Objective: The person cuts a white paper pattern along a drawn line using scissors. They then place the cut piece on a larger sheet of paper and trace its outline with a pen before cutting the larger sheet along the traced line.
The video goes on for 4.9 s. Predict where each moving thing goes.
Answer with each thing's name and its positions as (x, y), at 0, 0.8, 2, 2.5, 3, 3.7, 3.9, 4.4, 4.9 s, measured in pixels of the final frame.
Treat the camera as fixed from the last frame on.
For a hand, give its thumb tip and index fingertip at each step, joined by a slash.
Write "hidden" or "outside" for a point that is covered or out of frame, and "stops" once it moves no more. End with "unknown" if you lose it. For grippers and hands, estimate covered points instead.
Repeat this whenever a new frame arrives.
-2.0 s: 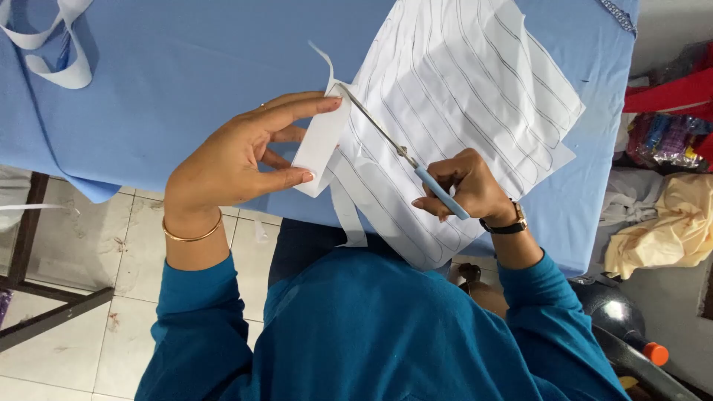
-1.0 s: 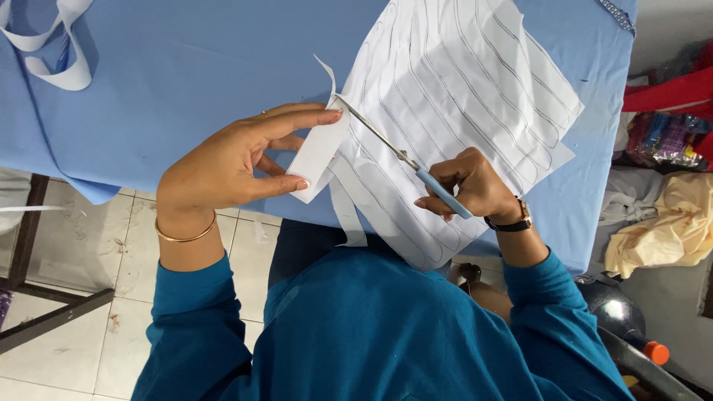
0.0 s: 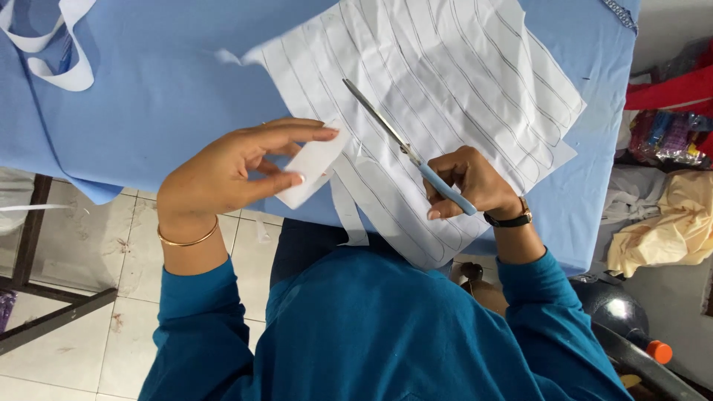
blue-handled scissors: (410, 153) (404, 171) (452, 152) (468, 142) (398, 200) (395, 200) stops
white pattern strip: (310, 172) (320, 196) (308, 127) (304, 123) (314, 80) (320, 92) stops
left hand: (300, 180)/(330, 135) (391, 230)/(396, 181) (389, 212)/(391, 184) (393, 180)/(394, 158) (348, 113)/(339, 67) (358, 139)/(353, 86) stops
right hand: (429, 221)/(436, 201) (387, 243)/(398, 217) (397, 196)/(420, 187) (393, 189)/(416, 180) (398, 267)/(402, 250) (393, 266)/(405, 254) (394, 269)/(404, 255) (391, 270)/(400, 257) (385, 260)/(403, 258)

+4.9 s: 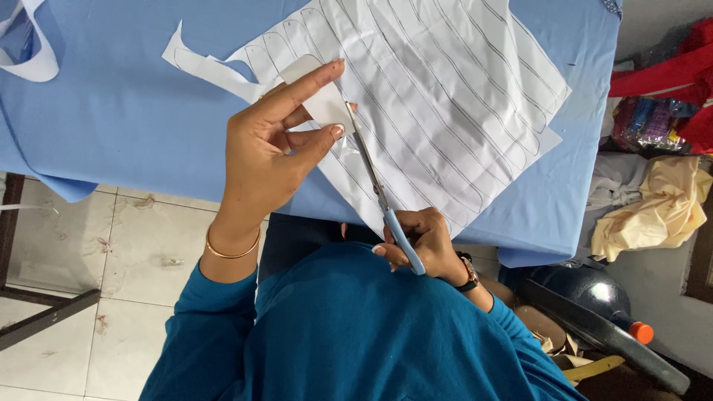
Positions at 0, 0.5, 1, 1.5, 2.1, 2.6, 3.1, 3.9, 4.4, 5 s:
blue-handled scissors: (380, 194) (379, 196) (378, 198) (387, 194) (429, 126) (388, 178) (377, 197) stops
white pattern strip: (295, 74) (295, 76) (296, 79) (313, 97) (332, 116) (316, 109) stops
left hand: (342, 128)/(334, 68) (340, 131)/(332, 72) (338, 135)/(331, 75) (345, 146)/(316, 57) (361, 185)/(360, 110) (339, 148)/(306, 59) (341, 139)/(308, 44) (339, 142)/(304, 43) stops
right hand: (373, 251)/(391, 249) (372, 252)/(388, 249) (369, 255)/(388, 254) (374, 249)/(388, 251) (366, 193)/(385, 189) (380, 248)/(381, 226) (383, 273)/(384, 249) (372, 264)/(385, 253) (373, 265)/(384, 254) (370, 259)/(388, 256)

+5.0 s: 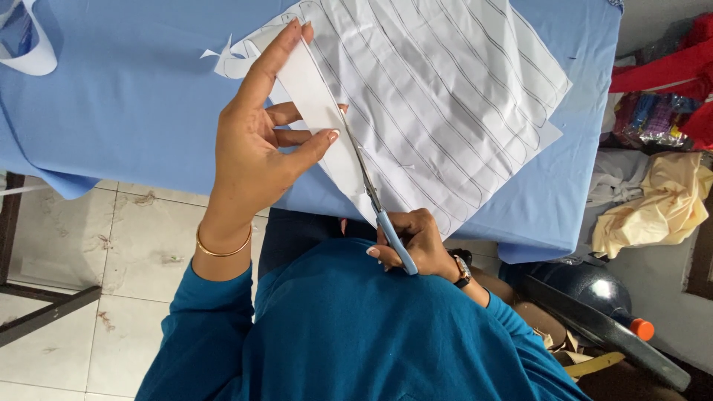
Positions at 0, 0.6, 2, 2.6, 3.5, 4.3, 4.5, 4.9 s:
white pattern strip: (315, 102) (314, 103) (318, 111) (328, 121) (336, 131) (331, 125) (318, 101) (329, 104)
left hand: (334, 131)/(295, 29) (336, 134)/(300, 31) (343, 147)/(307, 46) (350, 164)/(324, 70) (358, 177)/(330, 80) (349, 166)/(314, 73) (323, 136)/(299, 68) (343, 124)/(330, 67)

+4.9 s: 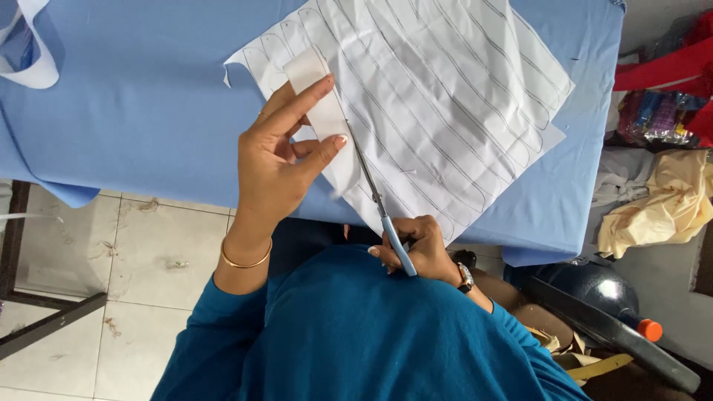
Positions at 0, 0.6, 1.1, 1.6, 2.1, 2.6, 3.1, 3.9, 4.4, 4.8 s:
blue-handled scissors: (378, 200) (381, 197) (380, 197) (379, 198) (378, 199) (378, 198) (381, 199) (381, 201) (389, 197) (395, 196)
white pattern strip: (328, 117) (333, 126) (335, 130) (337, 132) (336, 136) (344, 147) (349, 151) (339, 137) (352, 122) (365, 128)
left hand: (342, 136)/(327, 81) (353, 149)/(333, 88) (354, 154)/(334, 92) (355, 156)/(336, 96) (354, 159)/(334, 100) (360, 174)/(344, 108) (367, 183)/(340, 108) (346, 172)/(321, 98) (367, 154)/(349, 84) (377, 157)/(364, 88)

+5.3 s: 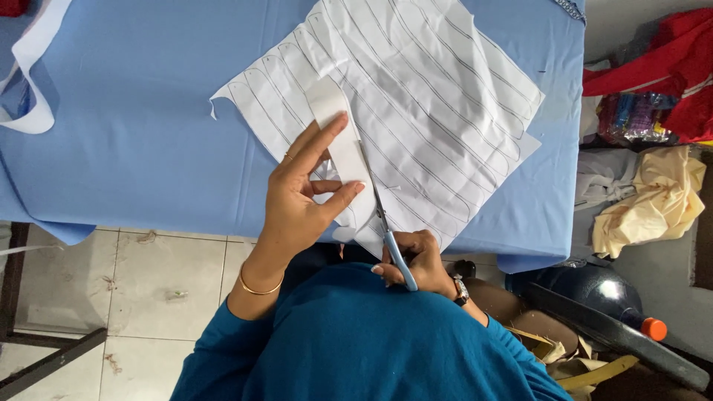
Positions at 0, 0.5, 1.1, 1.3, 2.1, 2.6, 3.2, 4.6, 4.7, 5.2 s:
white pattern strip: (348, 158) (352, 165) (355, 174) (356, 174) (342, 168) (340, 179) (343, 163) (343, 171) (343, 171) (351, 177)
left hand: (362, 183)/(343, 124) (365, 192)/(348, 133) (367, 203)/(355, 144) (369, 202)/(354, 144) (341, 159)/(332, 118) (333, 157)/(336, 128) (348, 174)/(338, 129) (359, 189)/(343, 140) (358, 189)/(342, 140) (365, 199)/(350, 146)
right hand: (372, 272)/(386, 268) (368, 262)/(386, 265) (371, 261)/(381, 263) (367, 258)/(380, 263) (373, 266)/(385, 268) (379, 272)/(389, 267) (376, 271)/(384, 266) stops

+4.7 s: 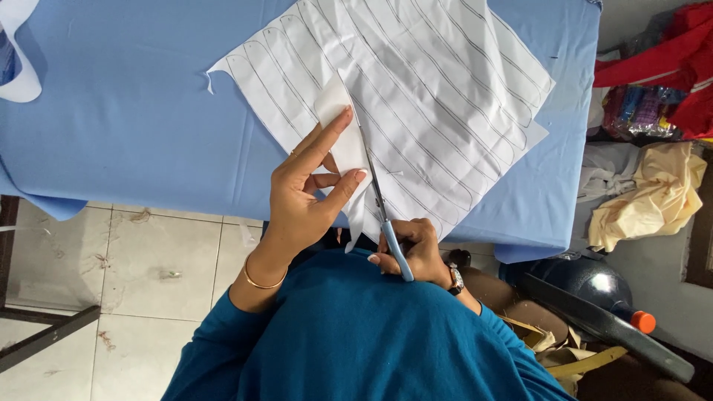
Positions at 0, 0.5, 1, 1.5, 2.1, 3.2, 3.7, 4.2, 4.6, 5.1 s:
white pattern strip: (348, 150) (356, 158) (354, 158) (344, 145) (346, 151) (351, 148) (355, 154) (354, 155) (358, 161) (359, 161)
left hand: (362, 170)/(348, 117) (369, 181)/(356, 124) (370, 184)/(345, 114) (351, 162)/(337, 107) (358, 170)/(340, 113) (365, 189)/(348, 121) (369, 199)/(354, 132) (370, 202)/(351, 128) (374, 208)/(358, 136) (374, 207)/(357, 135)

